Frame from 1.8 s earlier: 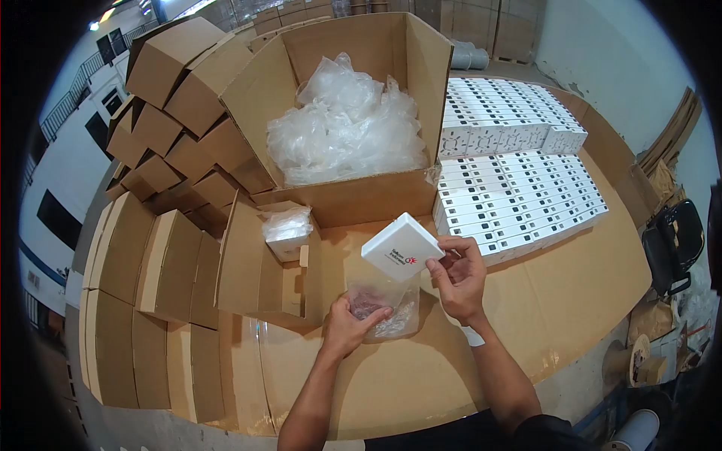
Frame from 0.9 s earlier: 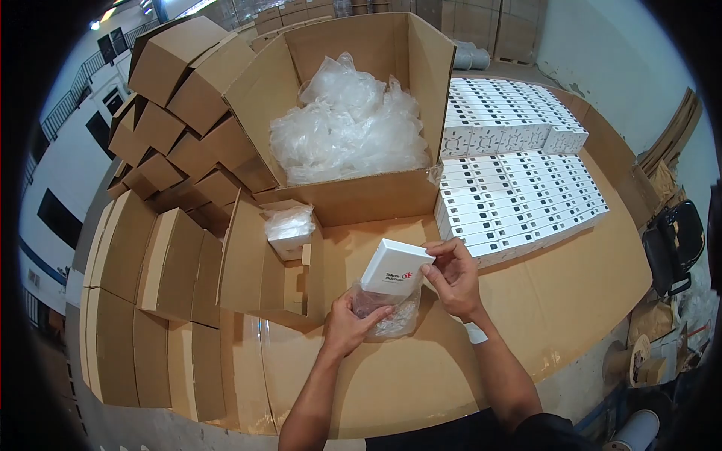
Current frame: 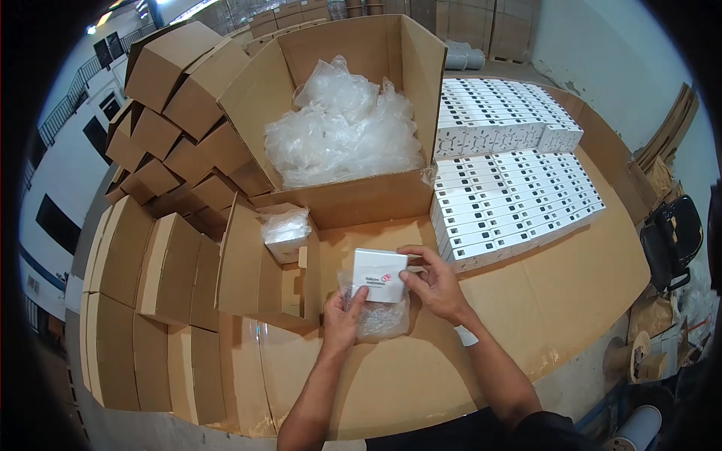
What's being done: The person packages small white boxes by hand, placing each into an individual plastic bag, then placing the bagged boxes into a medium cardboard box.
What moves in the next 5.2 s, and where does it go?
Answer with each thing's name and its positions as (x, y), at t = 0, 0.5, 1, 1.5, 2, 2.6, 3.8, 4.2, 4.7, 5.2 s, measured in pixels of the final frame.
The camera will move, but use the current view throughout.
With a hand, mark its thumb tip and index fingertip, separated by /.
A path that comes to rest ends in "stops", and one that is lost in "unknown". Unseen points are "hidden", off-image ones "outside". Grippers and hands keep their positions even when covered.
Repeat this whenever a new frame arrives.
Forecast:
small white box with logo: (379, 276) (377, 280) (378, 294) stops
clear plastic bag: (376, 307) (377, 304) (376, 295) (377, 292) stops
left hand: (367, 287)/(369, 283) (365, 286)/(369, 283) (366, 287)/(368, 283) (367, 291)/(369, 278) (369, 290)/(371, 280) (360, 285)/(366, 278) (359, 281)/(352, 280) (358, 283)/(352, 280) (358, 283)/(353, 281) (382, 313)/(381, 305)
right hand: (404, 278)/(404, 250) (398, 293)/(397, 251) (398, 286)/(396, 266) (398, 280)/(397, 266) (402, 275)/(402, 261) (394, 285)/(391, 275) (402, 289)/(395, 270) (397, 294)/(389, 281) (396, 296)/(391, 281) (397, 292)/(394, 276)

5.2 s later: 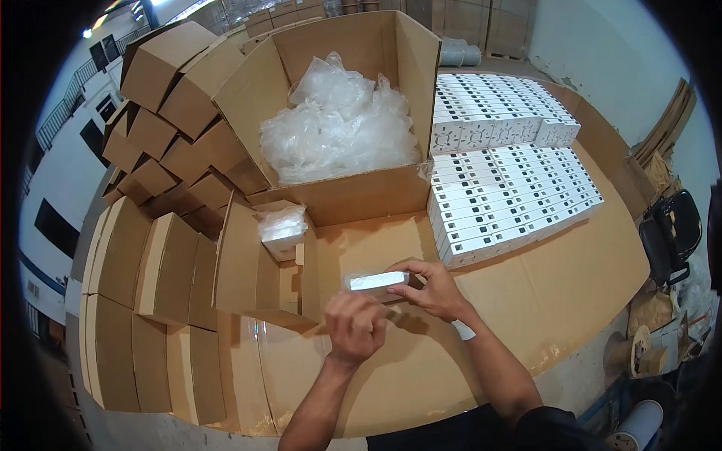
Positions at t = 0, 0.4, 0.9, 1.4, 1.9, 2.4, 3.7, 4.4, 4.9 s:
small white box with logo: (378, 285) (387, 285) (380, 287) (378, 287) (351, 239) (277, 221) (275, 245) (282, 244) (282, 244)
clear plastic bag: (376, 285) (385, 285) (378, 287) (376, 287) (346, 239) (275, 219) (274, 237) (282, 237) (282, 237)
left hand: (380, 309)/(379, 300) (377, 296)/(382, 283) (374, 293)/(363, 273) (376, 302)/(345, 270) (386, 366)/(365, 334) (380, 362)/(362, 332) unknown
right hand: (394, 288)/(392, 272) (398, 290)/(393, 274) (399, 291)/(391, 270) (398, 286)/(393, 267) (380, 244)/(378, 224) (309, 222)/(304, 203) (295, 244)/(281, 239) (320, 265)/(314, 214) (532, 170)/(533, 147)

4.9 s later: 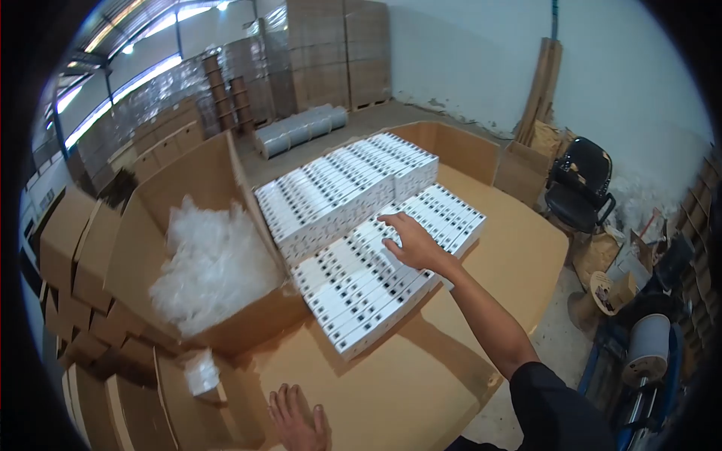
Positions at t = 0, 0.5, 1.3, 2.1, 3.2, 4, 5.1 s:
small white box with logo: hidden (408, 180) (415, 193) (321, 293) (282, 366) (283, 376) (281, 377)
left hand: (322, 407)/(297, 388) (307, 380)/(287, 363) (308, 382)/(287, 366) (298, 388)/(280, 371) (282, 383)/(266, 368) (278, 391)/(252, 372) (181, 225)/(179, 233)
right hand: (389, 242)/(383, 219) (420, 184)/(414, 167) (430, 196)/(425, 183) (341, 294)/(335, 277) (306, 369)/(298, 350) (310, 379)/(297, 351) (320, 381)/(312, 358)

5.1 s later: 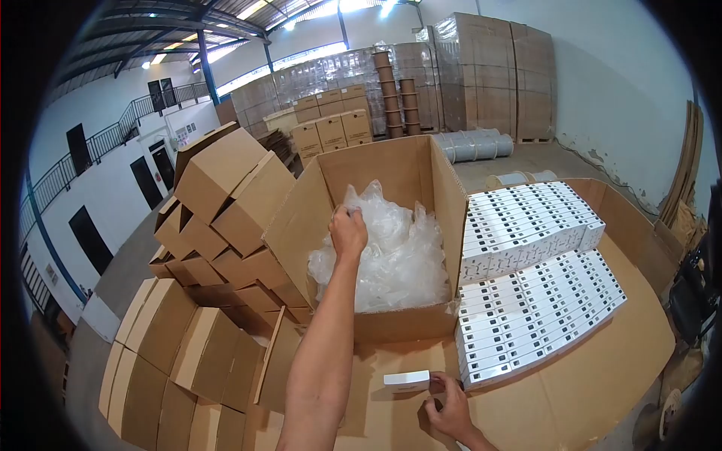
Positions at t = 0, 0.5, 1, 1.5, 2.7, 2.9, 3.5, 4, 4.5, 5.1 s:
clear plastic bag: (357, 206) (335, 210) (406, 408) (414, 420) (408, 426) (407, 428) (406, 427) (415, 415) (424, 414) (401, 405)
left hand: (361, 206)/(354, 212) (318, 211)/(338, 212) (382, 393)/(396, 391) (406, 402)/(409, 399) (388, 399)/(393, 403) (383, 400)/(385, 402) (375, 397)/(371, 394) (394, 402)/(395, 401) (408, 437)/(412, 417) (392, 408)/(390, 407)
right hand: (433, 398)/(439, 375) (434, 399)/(438, 376) (443, 400)/(442, 378) (429, 401)/(425, 403) (432, 404)/(430, 399) (433, 403)/(431, 400) (440, 400)/(432, 402) (446, 395)/(443, 392) (463, 390)/(459, 390) (441, 398)/(431, 402)

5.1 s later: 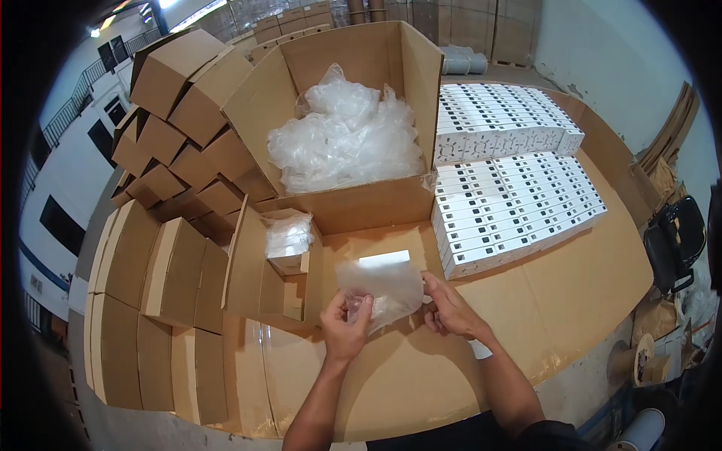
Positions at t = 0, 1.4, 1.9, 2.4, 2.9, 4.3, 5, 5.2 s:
clear plastic bag: (381, 293) (392, 310) (394, 311) (399, 319) (394, 321) (396, 316) (382, 304) (386, 306)
left hand: (372, 298)/(370, 297) (366, 292)/(371, 302) (396, 303)/(384, 285) (399, 309)/(393, 293) (398, 309)/(392, 297) (405, 322)/(393, 299) (387, 314)/(379, 300) (392, 317)/(384, 302)
right hand: (425, 281)/(414, 289) (424, 278)/(425, 293) (417, 282)/(415, 283) (412, 296)/(411, 284) (413, 300)/(412, 296) (402, 307)/(394, 297) (410, 274)/(402, 256) (412, 270)/(408, 254)

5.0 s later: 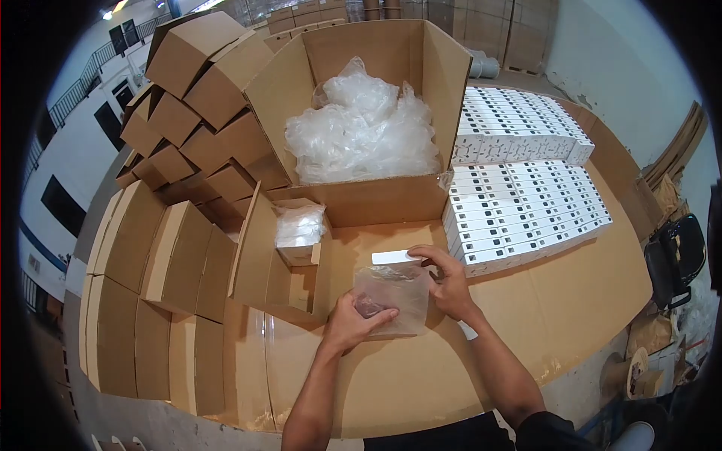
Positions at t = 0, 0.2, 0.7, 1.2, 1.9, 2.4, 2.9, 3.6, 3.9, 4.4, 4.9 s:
small white box with logo: (397, 262) (402, 257) (418, 240) (416, 255) (411, 273) (398, 271) (394, 280) (394, 293) stops
left hand: (397, 311)/(388, 296) (402, 314)/(394, 298) (400, 313)/(394, 299) (399, 309)/(392, 296) (396, 304)/(389, 292) (384, 288)/(383, 282) (383, 286)/(383, 281) (382, 287)/(381, 280) (378, 284)/(384, 277) (376, 283)/(383, 276) (383, 286)/(385, 277)
right hand: (422, 271)/(415, 252) (423, 268)/(421, 251) (447, 261)/(457, 246) (444, 263)/(453, 254) (438, 270)/(445, 258) (425, 274)/(430, 250) (415, 286)/(417, 253) (417, 284)/(418, 275) (418, 284)/(417, 275) (427, 271)/(421, 259) (411, 289)/(405, 275)

